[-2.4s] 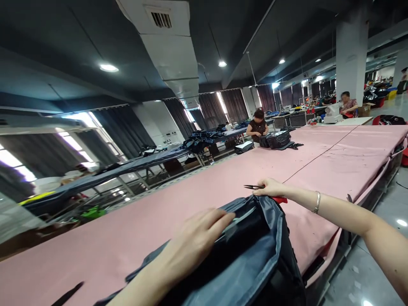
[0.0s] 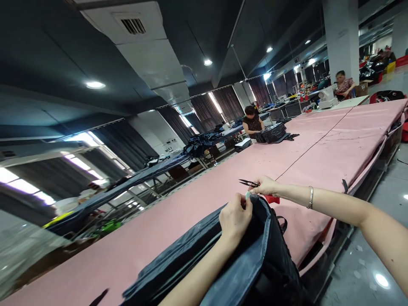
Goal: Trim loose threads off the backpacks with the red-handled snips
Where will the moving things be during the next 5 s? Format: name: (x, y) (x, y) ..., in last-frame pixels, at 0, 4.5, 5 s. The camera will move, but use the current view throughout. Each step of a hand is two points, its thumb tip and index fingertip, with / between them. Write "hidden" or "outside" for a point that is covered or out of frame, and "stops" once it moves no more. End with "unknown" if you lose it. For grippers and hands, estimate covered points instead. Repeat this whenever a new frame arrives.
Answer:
black and camouflage backpack: (233, 259) (207, 216) (228, 236)
red-handled snips: (258, 188) (275, 211) (326, 265)
left hand: (247, 198)/(245, 204) outside/(13, 302) outside
right hand: (251, 195)/(249, 193) (267, 208)/(272, 203) (314, 253)/(317, 256)

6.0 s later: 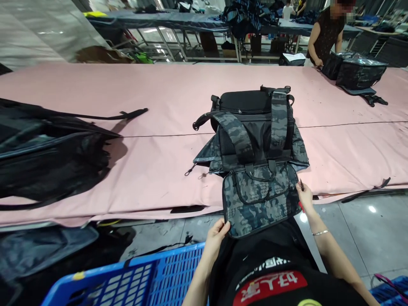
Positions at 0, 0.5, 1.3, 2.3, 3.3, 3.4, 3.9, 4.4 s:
red-handled snips: (302, 194) (301, 201) (299, 215) (270, 185) (264, 181) (266, 180) (260, 187) (283, 187)
left hand: (231, 223)/(231, 225) (228, 229)/(228, 228) (262, 169)/(259, 175) (255, 194)/(255, 188) (254, 192)/(253, 192) (252, 191)/(248, 190) (249, 193)/(249, 188) (249, 193)/(250, 191)

